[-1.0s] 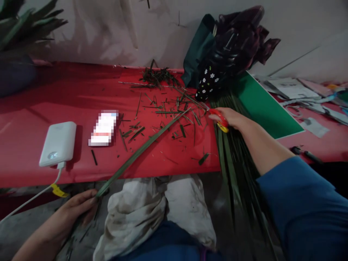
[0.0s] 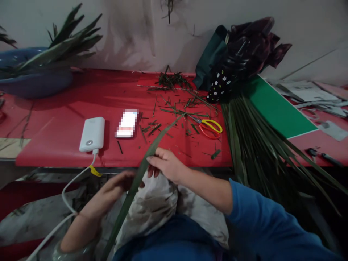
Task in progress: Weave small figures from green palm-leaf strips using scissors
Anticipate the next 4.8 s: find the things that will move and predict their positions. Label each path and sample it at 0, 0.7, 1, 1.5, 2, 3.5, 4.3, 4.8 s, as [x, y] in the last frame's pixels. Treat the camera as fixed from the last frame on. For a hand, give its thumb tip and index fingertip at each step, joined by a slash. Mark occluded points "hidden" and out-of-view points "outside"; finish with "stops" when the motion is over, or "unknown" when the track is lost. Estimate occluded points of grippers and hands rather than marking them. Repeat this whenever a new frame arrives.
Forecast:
long green palm leaf strip: [142, 170] [164, 138] [174, 138] [176, 136] [176, 135] [175, 138] stops
left hand: [127, 188]/[140, 178] [168, 124]/[171, 126] [177, 129]/[178, 129] [178, 130]/[179, 131] [177, 132]/[175, 138] stops
right hand: [146, 161]/[146, 163] [171, 134]/[173, 139] [177, 122]/[175, 125] [177, 129]/[176, 129] [180, 126]/[180, 127] [177, 130]/[176, 129] stops

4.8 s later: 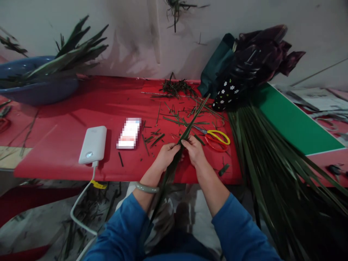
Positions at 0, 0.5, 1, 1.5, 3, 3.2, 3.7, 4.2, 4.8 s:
red and yellow handled scissors: [213, 136] [213, 136] [213, 136] [210, 136] [204, 155] [204, 156] [205, 155] [209, 148] [213, 147]
long green palm leaf strip: [178, 151] [179, 152] [178, 152] [175, 152] [173, 153] [172, 153] [171, 151] [170, 151] [172, 148]
left hand: [182, 146]/[181, 151] [182, 147]/[180, 152] [181, 146]/[180, 151] [179, 146]/[178, 151] [178, 150]/[177, 152] [178, 149]/[176, 152] [175, 147]/[174, 151] stops
right hand: [182, 141]/[183, 140] [183, 140]/[184, 143] [182, 139]/[183, 143] [211, 138]/[210, 132] [196, 161]/[193, 148] [195, 164]/[193, 149] [196, 163]/[194, 149] [193, 143]/[191, 141] [178, 142]/[180, 146]

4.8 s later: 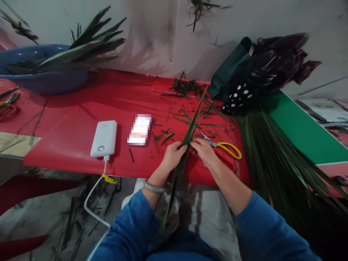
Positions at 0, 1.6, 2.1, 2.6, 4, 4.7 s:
long green palm leaf strip: [184, 148] [179, 142] [179, 148] [179, 148] [182, 146] [182, 146]
left hand: [188, 146]/[186, 150] [181, 141]/[180, 146] [183, 143]/[181, 148] stops

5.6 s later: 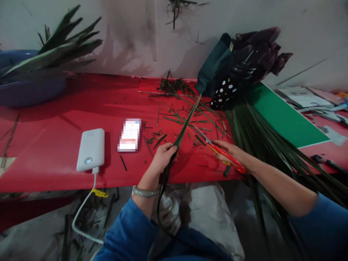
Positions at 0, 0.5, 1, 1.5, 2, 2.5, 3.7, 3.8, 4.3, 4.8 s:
red and yellow handled scissors: [220, 151] [215, 147] [209, 155] [207, 156] [208, 155] [208, 139] stops
long green palm leaf strip: [175, 149] [176, 152] [172, 158] [168, 165] [166, 174] [166, 173] [177, 161] [177, 161] [179, 159] [179, 158]
right hand: [214, 154]/[208, 142] [209, 150]/[203, 140] [205, 160]/[196, 148] [203, 161]/[194, 150] [202, 156]/[197, 149] [184, 152]/[184, 151] [181, 144]/[184, 150] stops

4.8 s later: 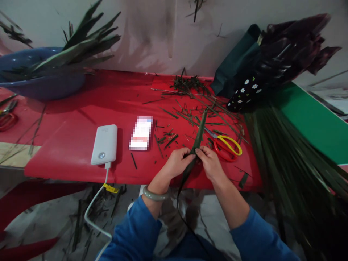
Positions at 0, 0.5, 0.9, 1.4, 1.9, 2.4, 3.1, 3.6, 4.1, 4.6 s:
long green palm leaf strip: [191, 162] [192, 161] [195, 160] [198, 159] [198, 151] [214, 137] [211, 140] [220, 137] [246, 127] [301, 105]
left hand: [194, 155]/[191, 160] [196, 155]/[194, 159] [197, 159]/[195, 162] [198, 160]/[197, 162] [197, 160]/[197, 160] [198, 159]/[196, 163] [199, 168]/[197, 169] [195, 165]/[195, 166] [187, 165]/[191, 167] [179, 145]/[182, 150]
right hand: [195, 150]/[197, 154] [196, 149]/[198, 154] [200, 146]/[201, 151] [206, 145]/[205, 146] [203, 142]/[205, 144] [233, 119]/[234, 118] [223, 125]/[224, 125] [235, 125]/[237, 125] [260, 118]/[266, 121] [289, 108]/[298, 106]

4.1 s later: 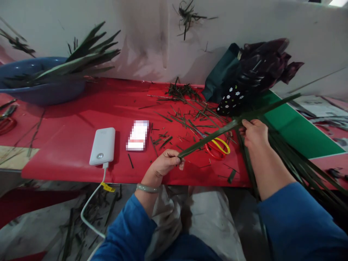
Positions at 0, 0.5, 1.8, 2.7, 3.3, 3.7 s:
long green palm leaf strip: [228, 127] [268, 109] [188, 138] [194, 138] [191, 139] [189, 139]
left hand: [179, 160]/[182, 163] [172, 144]/[175, 148] [186, 155]/[185, 158] [182, 157]/[186, 158] [185, 159]/[189, 158] [185, 161]/[189, 158]
right hand: [242, 120]/[247, 123] [260, 111]/[266, 109] [185, 143]/[186, 144] [186, 152]/[185, 152] [184, 150]/[185, 152] [184, 149]/[184, 151]

